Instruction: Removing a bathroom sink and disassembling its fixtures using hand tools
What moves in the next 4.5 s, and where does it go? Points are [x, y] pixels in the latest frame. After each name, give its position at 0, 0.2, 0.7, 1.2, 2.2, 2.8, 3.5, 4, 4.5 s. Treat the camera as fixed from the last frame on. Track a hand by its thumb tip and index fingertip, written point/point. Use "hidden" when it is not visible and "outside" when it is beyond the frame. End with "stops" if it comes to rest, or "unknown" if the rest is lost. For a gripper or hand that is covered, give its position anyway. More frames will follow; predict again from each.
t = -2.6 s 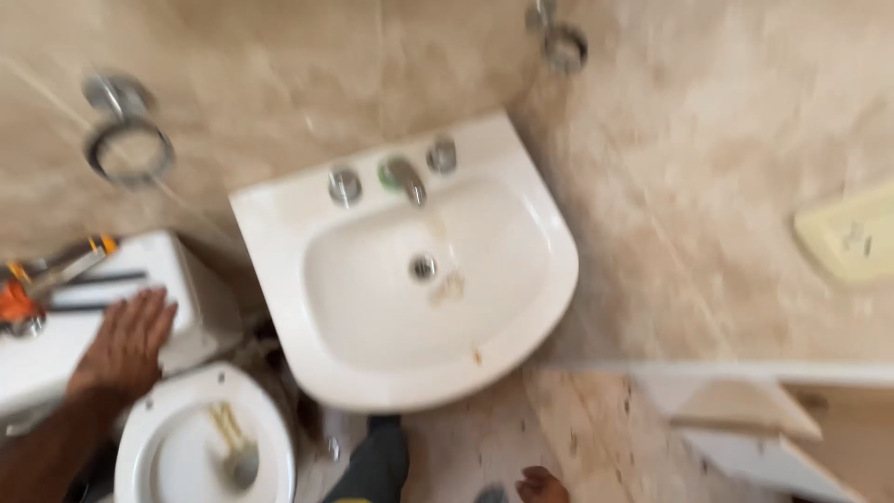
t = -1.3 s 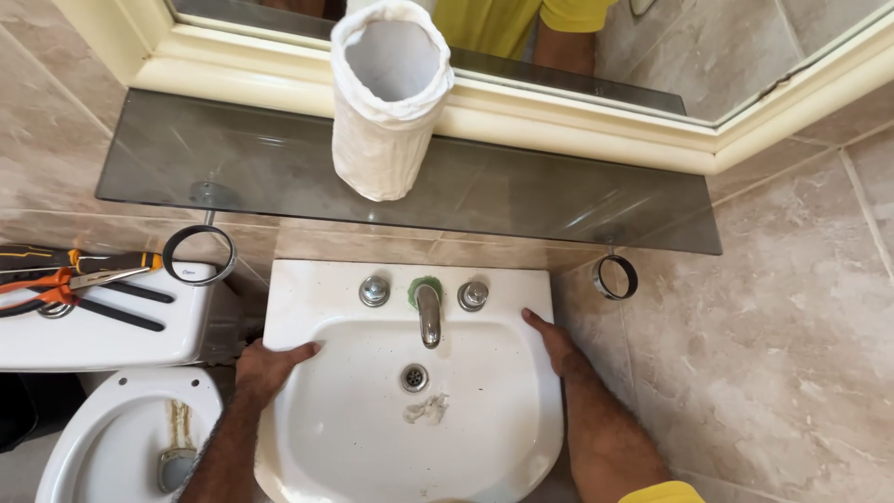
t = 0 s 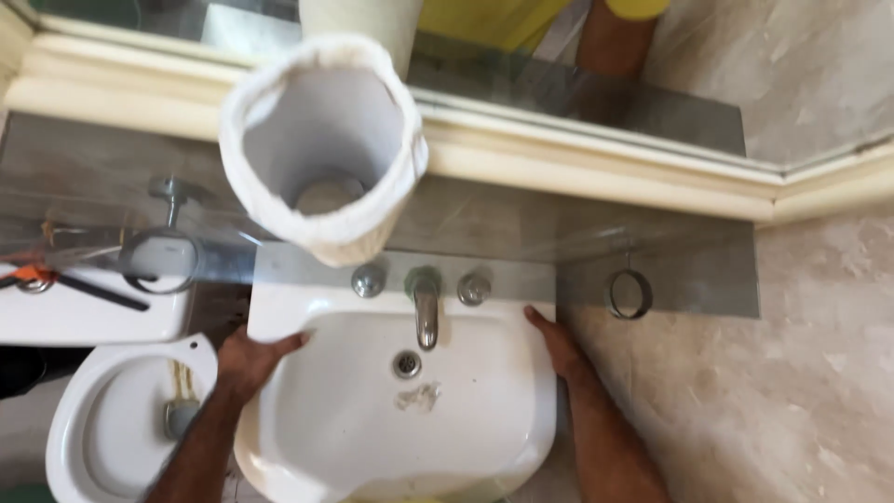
white ceramic sink with taps and pipes: [405, 369] [405, 377] [398, 388] [387, 386] [399, 354] [399, 340] [388, 324] stops
left hand: [308, 333]/[264, 330] [310, 348]/[288, 340] [309, 354]/[266, 354] [283, 357]/[258, 330] [292, 312]/[281, 295] [314, 293]/[265, 283] [306, 288]/[260, 282] [308, 295]/[258, 298] [299, 304]/[246, 307]
right hand: [515, 302]/[521, 314] [523, 290]/[541, 291] [508, 308]/[514, 308] [500, 300]/[513, 294] [516, 273]/[510, 280] [514, 256]/[517, 265] [507, 232]/[511, 242] [518, 221]/[518, 231] [522, 225]/[522, 233]

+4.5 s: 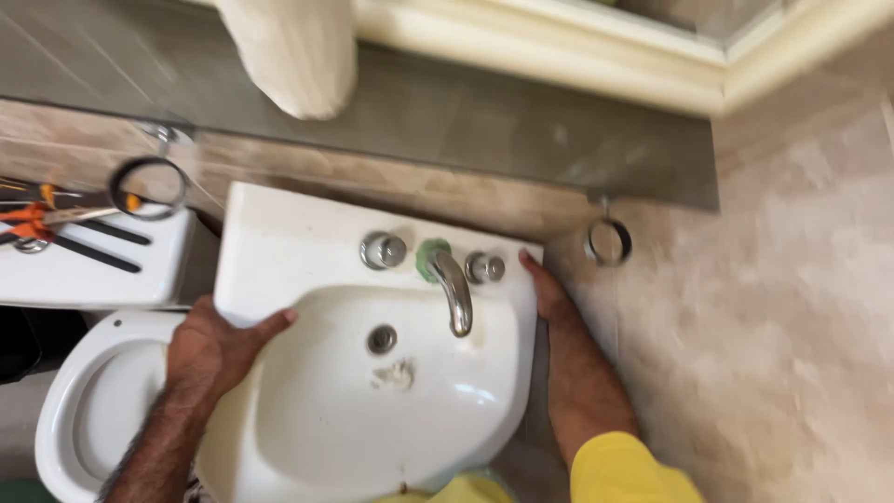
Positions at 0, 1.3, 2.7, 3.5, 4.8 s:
white ceramic sink with taps and pipes: [377, 342] outside outside outside outside
left hand: [284, 311]/[221, 313] outside outside outside outside
right hand: [511, 247]/[508, 255] [520, 403]/[525, 365] outside outside outside

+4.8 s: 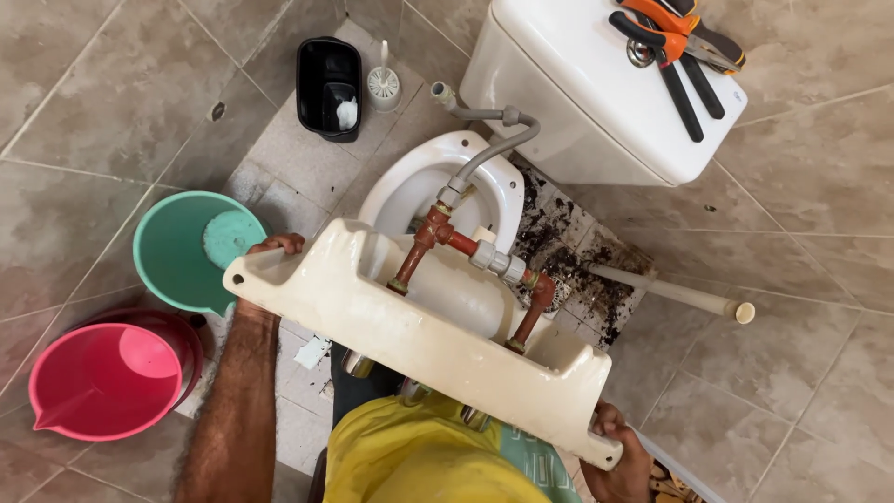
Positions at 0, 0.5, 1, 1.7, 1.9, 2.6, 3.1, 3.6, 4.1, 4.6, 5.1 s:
white ceramic sink with taps and pipes: [426, 342] [412, 344] [408, 359] [393, 355] [393, 346] [395, 315] [400, 293] [410, 251] [422, 244] [419, 248] [412, 262]
left hand: [257, 274]/[273, 248] [259, 304]/[273, 266] [263, 346]/[285, 328] [258, 372]/[267, 364] [268, 356]/[269, 349] [285, 301]/[280, 299] [288, 274]/[284, 274] [301, 233]/[293, 235] [310, 217]/[304, 218] [309, 228]/[298, 233] [297, 223]/[277, 238]
right hand: [605, 428]/[605, 435] [580, 455]/[563, 405] [559, 466]/[534, 439] [501, 438]/[502, 435] [494, 414]/[493, 421] [468, 386]/[471, 390] [468, 364]/[471, 371] [473, 327]/[476, 335] [477, 319]/[480, 330] [483, 336]/[486, 348] [489, 359]/[493, 372]

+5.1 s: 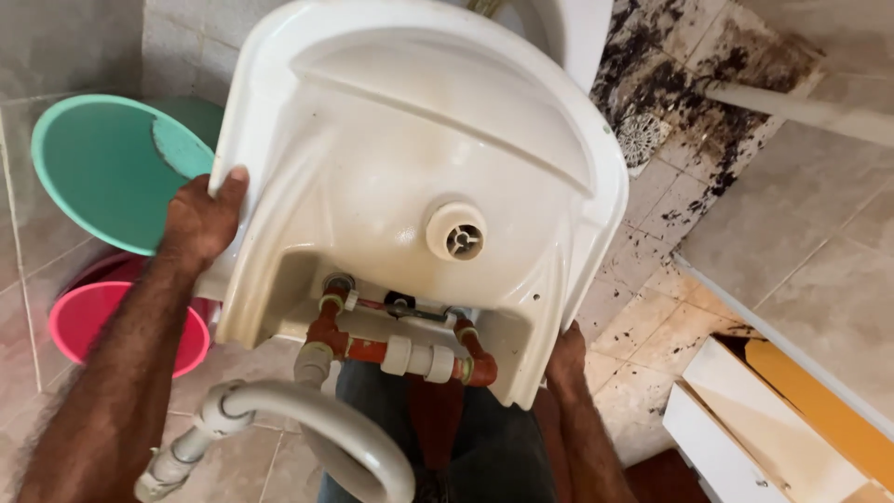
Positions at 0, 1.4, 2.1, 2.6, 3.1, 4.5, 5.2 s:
white ceramic sink with taps and pipes: [426, 196] [464, 158] [497, 129] [510, 117] [522, 111] [535, 83] [537, 84]
left hand: [238, 169]/[226, 188] [262, 72]/[240, 92] [269, 56]/[238, 54] [245, 108]/[231, 98] [277, 143]/[289, 160] [427, 370]/[391, 343] [424, 369]/[390, 347]
right hand: [548, 321]/[553, 326] [572, 272]/[580, 260] [561, 278]/[575, 263] [587, 293]/[603, 274] [560, 273]/[581, 249] [570, 285]/[585, 279] [573, 273]/[584, 270]

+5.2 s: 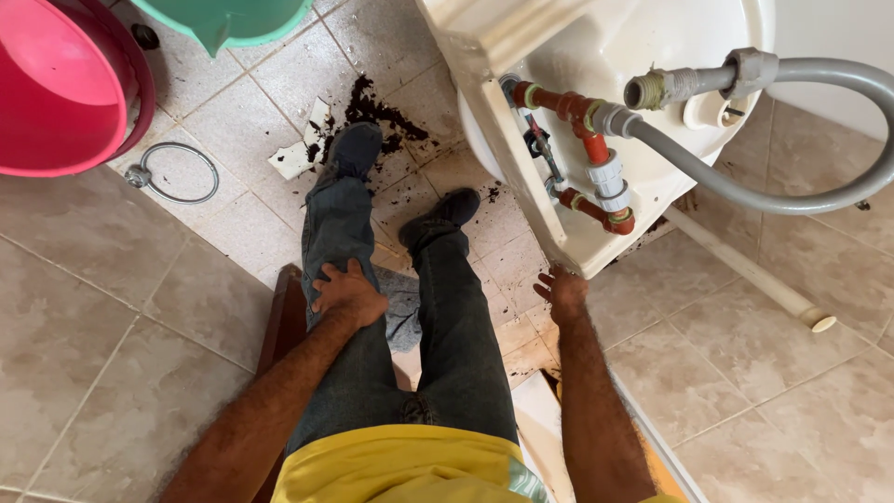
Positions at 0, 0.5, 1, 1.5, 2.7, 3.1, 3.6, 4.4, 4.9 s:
left hand: [387, 299]/[350, 264] [383, 283]/[337, 254] [369, 260]/[329, 245] [379, 283]/[344, 252] [387, 280]/[360, 254] [388, 272]/[363, 248] [387, 266]/[362, 246] [567, 202]/[570, 193] [587, 159]/[579, 158]
right hand: [562, 263]/[560, 266] [557, 263]/[560, 264] [555, 263]/[555, 264] [559, 263]/[562, 262] [561, 264]/[566, 264] [569, 272]/[585, 271] [620, 245]/[642, 220] [602, 223]/[618, 211] [607, 215]/[621, 199]

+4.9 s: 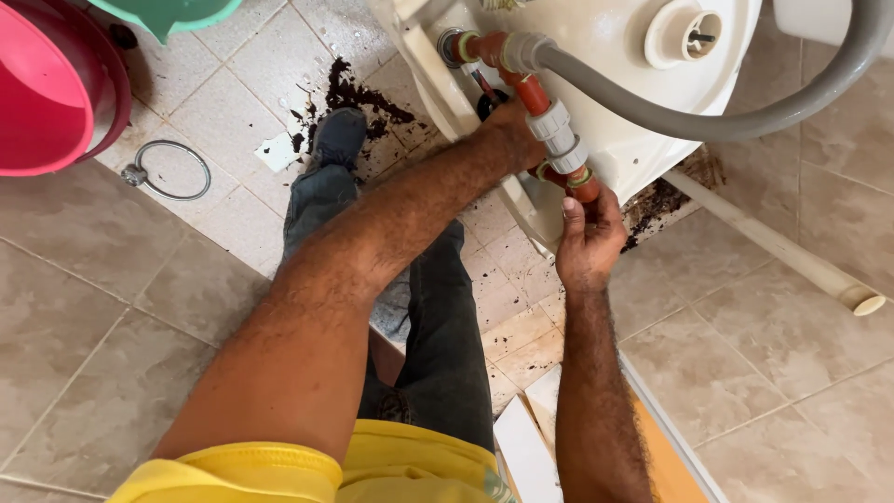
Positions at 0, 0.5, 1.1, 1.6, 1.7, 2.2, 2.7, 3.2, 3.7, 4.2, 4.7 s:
white ceramic sink with taps and pipes: [594, 73] [595, 79] [591, 83] [587, 53] [588, 53] [571, 56] [575, 57] [574, 57] [576, 58] [578, 57] [577, 24]
left hand: [562, 135]/[556, 135] [547, 147]/[543, 142] [399, 249]/[400, 221] [370, 341]/[346, 297] [371, 342]/[348, 300] [368, 341]/[348, 302] [368, 339]/[351, 303] [367, 337]/[350, 302] [365, 335]/[349, 302] [366, 335]/[349, 302] [338, 257]/[318, 242]
right hand: [569, 190]/[584, 172] [569, 190]/[579, 172] [563, 194]/[572, 182] [572, 183]/[579, 175] [574, 186]/[579, 176] [574, 186]/[583, 172] [575, 186]/[584, 173] [577, 186]/[583, 175] [577, 185]/[583, 174] [575, 186]/[582, 176] [581, 214]/[603, 189]

